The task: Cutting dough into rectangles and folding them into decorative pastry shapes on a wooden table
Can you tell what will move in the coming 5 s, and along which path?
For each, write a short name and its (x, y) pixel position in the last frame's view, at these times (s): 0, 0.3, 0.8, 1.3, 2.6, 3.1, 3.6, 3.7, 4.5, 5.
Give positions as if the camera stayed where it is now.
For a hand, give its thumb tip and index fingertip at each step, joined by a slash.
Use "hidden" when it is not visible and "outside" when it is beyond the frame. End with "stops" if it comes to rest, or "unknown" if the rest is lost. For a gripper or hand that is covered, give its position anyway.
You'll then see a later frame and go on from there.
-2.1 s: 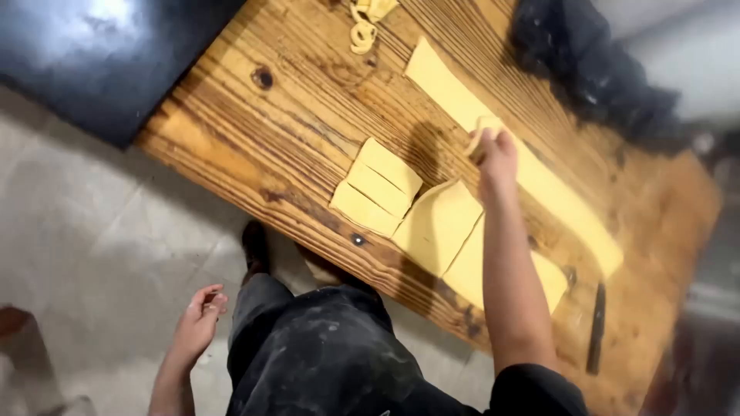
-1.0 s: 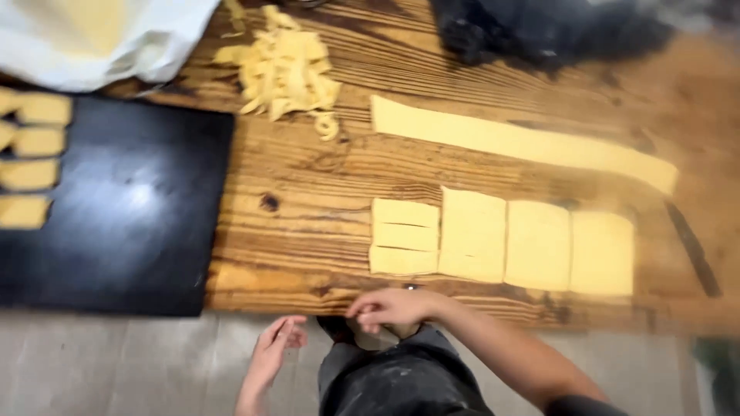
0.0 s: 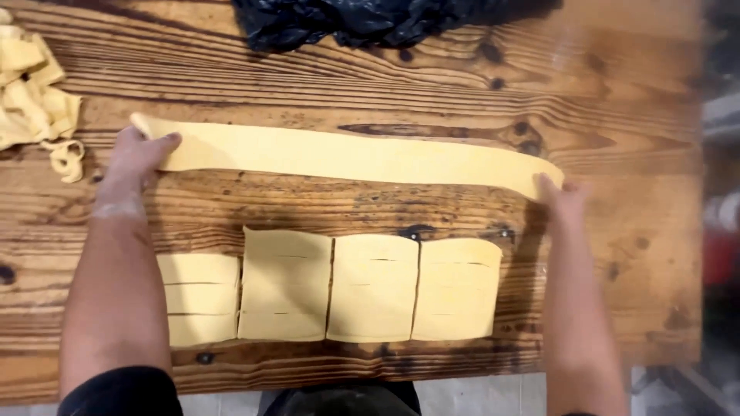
black kitchen knife: hidden hidden hidden (576, 258) (172, 155) (188, 139) (247, 157) (248, 160) (297, 169) (310, 159)
long dough strip: (349, 156) (370, 159) (365, 158) (342, 160) stops
left hand: (180, 136)/(170, 136) (183, 143)/(177, 139) (135, 132)/(145, 123) (147, 147)/(138, 124) (163, 167)/(147, 126) (166, 170)/(147, 127) stops
right hand: (541, 177)/(560, 179) (539, 173)/(555, 166) (563, 217)/(591, 213) (590, 265)/(572, 298) (194, 205)/(201, 165) (203, 192)/(212, 147) (250, 205)/(263, 167) (252, 202)/(267, 166) (296, 214)/(312, 176) (307, 203)/(322, 167)

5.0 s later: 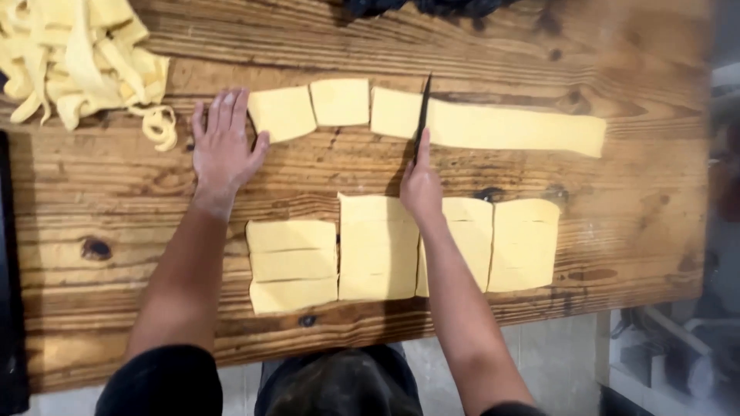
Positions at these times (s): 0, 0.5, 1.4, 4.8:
black kitchen knife: (422, 122) (427, 136) (477, 129) (573, 146)
left hand: (266, 141)/(246, 96) (268, 140)/(247, 96) (266, 124)/(243, 90) unknown
right hand: (408, 167)/(424, 132) (415, 181)/(431, 145) (466, 170)/(486, 138) (560, 183)/(576, 153)

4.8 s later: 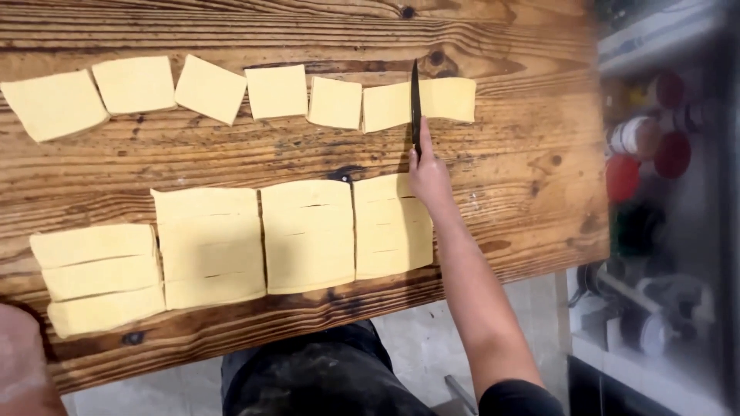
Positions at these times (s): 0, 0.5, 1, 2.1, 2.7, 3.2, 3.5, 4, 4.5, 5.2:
black kitchen knife: (416, 112) (413, 98) (423, 138) (481, 182) (508, 133) (491, 117) (476, 110) (522, 162) (509, 114) (504, 141)
narrow dough offcut: hidden hidden hidden hidden hidden hidden (480, 105) (501, 155) (476, 143) (373, 260)
right hand: (411, 154)/(422, 120) (408, 147)/(417, 108) (424, 181)/(432, 143) (488, 219)/(473, 182) (498, 174)/(502, 136) (484, 159)/(487, 123) (473, 152)/(472, 116) (516, 198)/(517, 162) (495, 146)/(509, 120) (393, 304)/(397, 296)

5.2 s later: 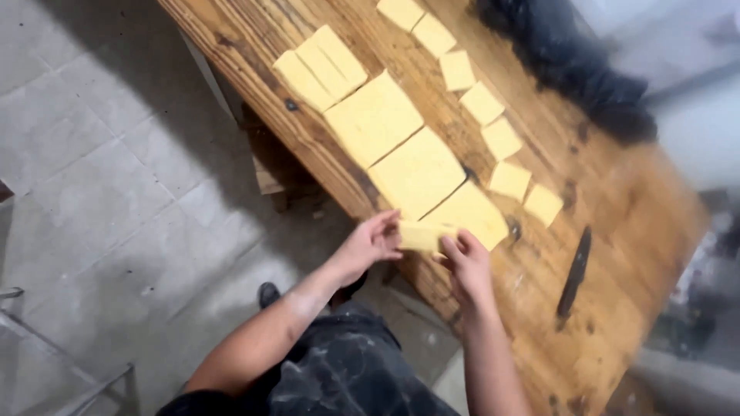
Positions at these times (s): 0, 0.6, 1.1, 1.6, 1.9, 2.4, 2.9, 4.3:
small dough square: (400, 10) (400, 10) (400, 10) (400, 10) (400, 10) (400, 10) (400, 10) (371, 17)
narrow dough offcut: (424, 237) (295, 232) (280, 204) outside hidden hidden hidden hidden
left hand: (401, 240)/(395, 214) (231, 227)/(233, 217) (233, 193)/(250, 184) (74, 132)/(92, 131) (50, 86)/(67, 87) outside outside (84, 89)/(83, 99)
right hand: (443, 238)/(449, 239) (317, 230)/(320, 223) (263, 187)/(264, 181) outside (182, 66)/(181, 70) (292, 293)/(295, 293) (376, 370)/(385, 370) (370, 9)/(381, 17)

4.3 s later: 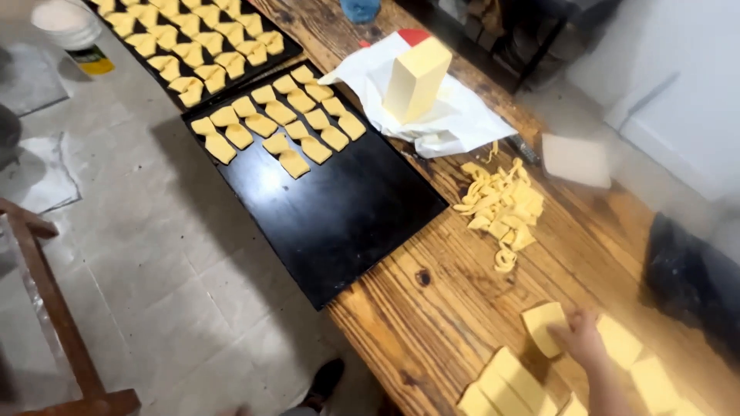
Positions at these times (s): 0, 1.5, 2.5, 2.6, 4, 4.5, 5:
black kitchen knife: outside outside outside outside hidden hidden (420, 415)
small dough square: (546, 327) (400, 332) stops
left hand: (258, 395)/(253, 397) (378, 329)/(390, 305) (389, 335)/(383, 308) (377, 352)/(371, 326) (364, 363)/(368, 362) (400, 339)/(407, 315) (410, 322)/(426, 321)
right hand: (547, 323)/(555, 324) (413, 351)/(428, 332) outside outside unknown

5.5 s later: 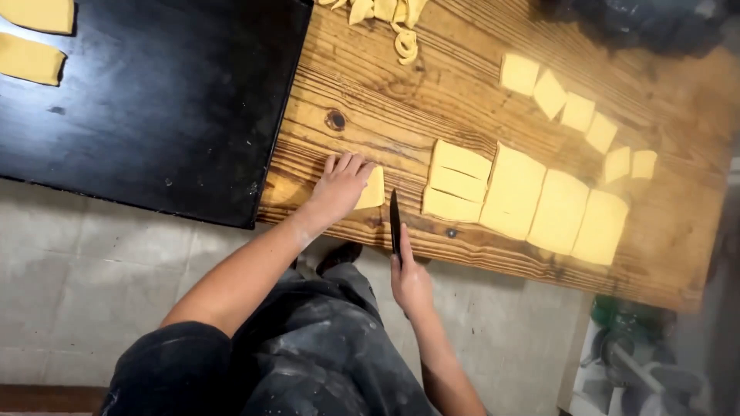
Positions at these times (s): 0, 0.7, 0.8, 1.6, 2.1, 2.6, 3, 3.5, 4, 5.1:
black kitchen knife: (395, 226) (392, 232) (404, 250) (373, 218) (373, 223) (400, 233) (368, 220) (383, 240) (385, 229) (400, 180)
small dough square: (367, 187) (370, 189) (370, 191) (347, 188) (346, 191) (346, 201) (342, 194) (343, 196) (347, 195) (366, 195)
left hand: (365, 187)/(371, 167) (373, 185)/(374, 162) (372, 187)/(373, 164) (345, 189)/(347, 159) (349, 189)/(347, 156) (348, 199)/(346, 179) (337, 188)/(338, 170) (344, 195)/(337, 178) (331, 191)/(325, 167) (370, 192)/(369, 171)
right hand: (394, 259)/(402, 226) (402, 267)/(398, 231) (405, 285)/(408, 243) (380, 255)/(381, 221) (388, 256)/(378, 218) (389, 266)/(404, 229) (375, 259)/(374, 224) (390, 274)/(386, 229) (382, 266)/(392, 229) (400, 227)/(410, 196)

